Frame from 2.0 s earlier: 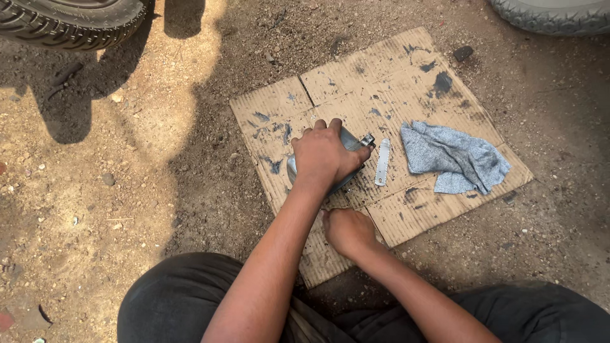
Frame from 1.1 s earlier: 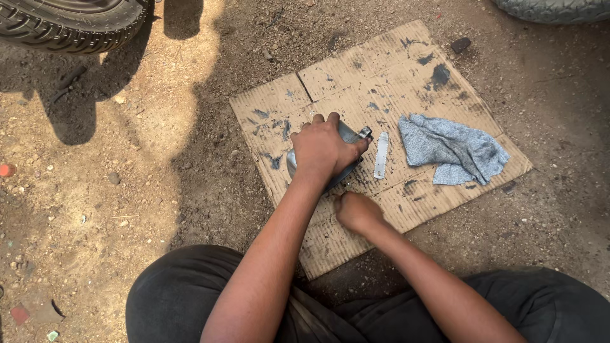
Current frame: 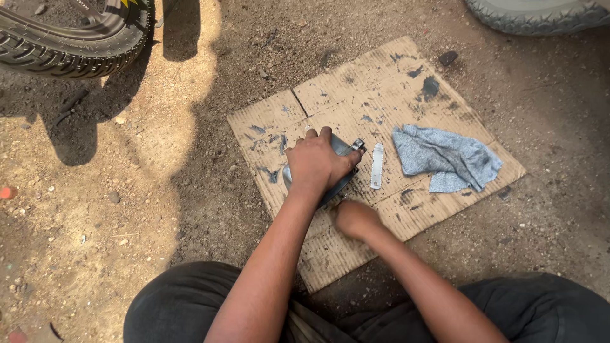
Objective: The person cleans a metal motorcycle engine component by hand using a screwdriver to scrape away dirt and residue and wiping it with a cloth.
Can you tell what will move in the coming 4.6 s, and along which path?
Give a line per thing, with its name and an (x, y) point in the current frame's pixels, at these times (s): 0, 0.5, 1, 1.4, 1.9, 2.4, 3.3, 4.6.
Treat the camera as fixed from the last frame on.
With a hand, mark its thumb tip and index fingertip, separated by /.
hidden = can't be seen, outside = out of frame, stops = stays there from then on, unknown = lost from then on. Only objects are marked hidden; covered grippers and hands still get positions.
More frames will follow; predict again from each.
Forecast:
right hand: (332, 205)/(342, 216) (324, 213)/(333, 223) (352, 190)/(364, 204) (336, 222)/(340, 225) (346, 199)/(358, 211) (328, 217)/(336, 225) (325, 210)/(336, 216) (344, 199)/(357, 199)

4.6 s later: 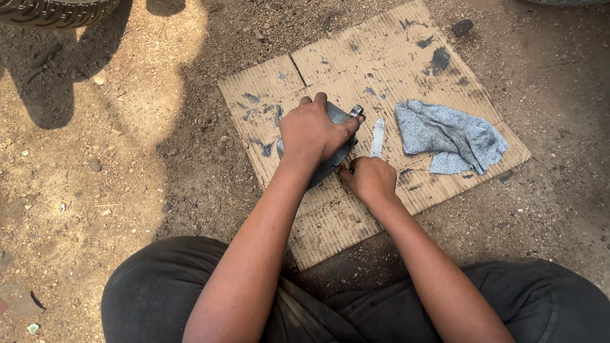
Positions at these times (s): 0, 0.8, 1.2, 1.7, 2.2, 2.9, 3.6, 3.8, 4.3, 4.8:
metal engine cover: (325, 141) (324, 142) (325, 141) (324, 140) (325, 139) (326, 141) (338, 145) (346, 138) stops
green-handled screwdriver: (347, 169) (345, 163) (339, 169) (338, 167) (342, 163) (343, 167) hidden hidden hidden (363, 161)
left hand: (357, 122)/(321, 105) (355, 126)/(321, 108) (357, 124)/(323, 106) (357, 124)/(322, 107) (358, 124)/(322, 106) (359, 127)/(323, 108) (346, 137)/(327, 111) (352, 143)/(339, 93) (369, 143)/(342, 95) (366, 132)/(333, 97)
right hand: (341, 174)/(354, 175) (341, 171)/(354, 174) (334, 177)/(349, 176) (336, 175)/(352, 178) (339, 170)/(353, 177) (340, 173)/(351, 179) (352, 163)/(365, 169) (361, 160)/(377, 165) (355, 170)/(368, 192) (361, 161)/(373, 178)

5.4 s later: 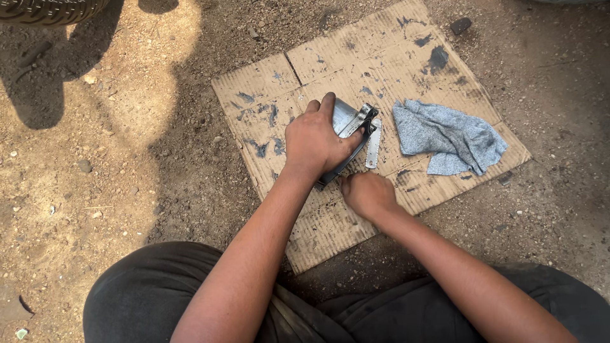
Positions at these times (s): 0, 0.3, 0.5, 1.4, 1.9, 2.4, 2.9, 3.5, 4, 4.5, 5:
metal engine cover: (343, 136) (345, 136) (347, 133) (341, 132) (340, 133) (340, 132) (319, 131) (319, 129) (321, 130) (325, 130) (323, 124)
green-handled screwdriver: (342, 177) (350, 172) (351, 171) (354, 167) (352, 167) (349, 168) (386, 122) (378, 127) (440, 136) (444, 133) (452, 129)
blue-grey cloth: (448, 136) (448, 136) (448, 136) (448, 136) (448, 136) (448, 136) (448, 136) (448, 136) (448, 136) (453, 137) (429, 137)
left hand: (360, 137)/(326, 95) (363, 135)/(329, 92) (365, 132)/(331, 90) (358, 126)/(323, 88) (359, 127)/(322, 90) (357, 126)/(321, 86) (295, 112)/(296, 97) (293, 109)/(295, 94) (297, 111)/(296, 94) (304, 110)/(299, 90) (300, 103)/(295, 83)
right hand: (343, 177)/(357, 203) (347, 175)/(362, 196) (345, 180)/(357, 204) (358, 173)/(361, 177) (358, 174)/(363, 179) (356, 174)/(354, 178) (391, 127)/(393, 131) (380, 132)/(382, 135) (440, 145)/(442, 141) (422, 159)/(429, 150) (444, 134)/(439, 129)

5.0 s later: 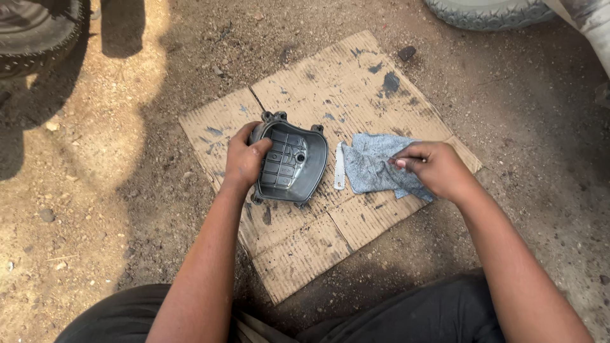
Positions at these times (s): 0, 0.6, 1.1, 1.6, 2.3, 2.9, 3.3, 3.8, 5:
metal engine cover: (290, 160) (290, 159) (294, 159) (295, 160) (299, 166) (307, 166) (308, 165) (313, 162) (315, 168)
green-handled screwdriver: (396, 161) (389, 155) (398, 139) (409, 170) (383, 199) (360, 223) stops
blue-grey cloth: (383, 166) (383, 166) (383, 166) (383, 166) (383, 166) (404, 168) (398, 169) (387, 180) (372, 211)
left hand: (266, 142)/(262, 124) (271, 142)/(265, 123) (273, 141)/(265, 123) (275, 143)/(267, 123) (293, 152)/(277, 123) (305, 153)/(284, 123) (313, 161)/(288, 122) (322, 159)/(304, 119) (318, 176)/(309, 134)
right hand: (398, 163)/(394, 160) (388, 156)/(375, 146) (395, 136)/(394, 154) (404, 157)/(394, 150) (388, 154)/(387, 144) (352, 162)/(357, 160) (351, 187)/(331, 163) (333, 192)/(321, 176) (322, 197)/(326, 200)

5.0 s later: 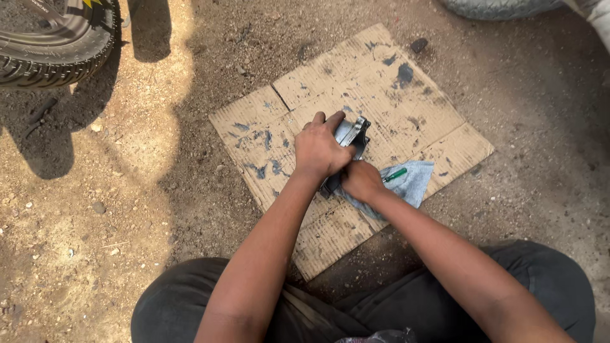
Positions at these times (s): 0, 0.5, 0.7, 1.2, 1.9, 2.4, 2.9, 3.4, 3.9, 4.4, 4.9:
metal engine cover: (344, 147) (344, 167) (345, 171) (339, 183) (329, 155) (324, 138) (340, 127) (354, 138) stops
green-handled screwdriver: (394, 175) (394, 175) (394, 175) (394, 175) (390, 185) (392, 176) (394, 178) (386, 166) (351, 180) (372, 156) (348, 182)
blue-grey cloth: (396, 189) (371, 215) (376, 214) (399, 230) (384, 217) stops
left hand: (349, 154)/(337, 116) (340, 173)/(330, 131) (337, 171)/(318, 131) (326, 186)/(292, 167) (314, 175)/(272, 163) (314, 157)/(296, 159) (328, 146)/(291, 124) (354, 127)/(329, 107) (359, 132)/(340, 107) stops
right hand: (347, 178)/(351, 181) (330, 202)/(320, 186) (341, 210)/(333, 198) (345, 220)/(338, 209) (426, 211)/(392, 198) (397, 192)/(396, 172) (421, 180)/(397, 177) (397, 171)/(394, 161) (358, 183)/(361, 183) (374, 157)/(377, 169) (355, 176)/(363, 185)

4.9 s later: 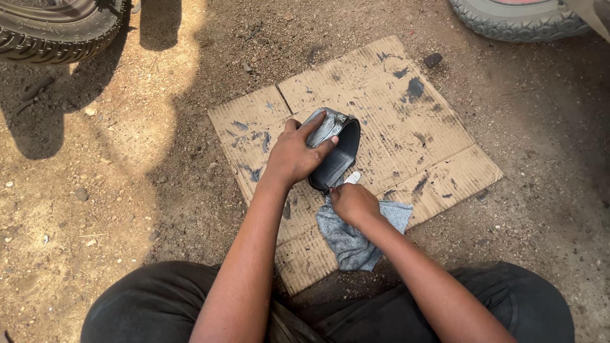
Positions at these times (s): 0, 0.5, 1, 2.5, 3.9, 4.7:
green-handled screwdriver: (331, 190) (358, 160) (337, 182) (339, 190) (347, 176) hidden
left hand: (336, 142)/(322, 113) (337, 145)/(322, 113) (339, 145)/(324, 113) (339, 146)/(303, 104) (340, 144)/(313, 106) (343, 147)/(321, 108)
right hand: (336, 185)/(345, 195) (353, 168)/(359, 181) (341, 178)/(354, 188) (342, 185)/(358, 188) (348, 175)/(364, 184) (357, 177)/(355, 165)

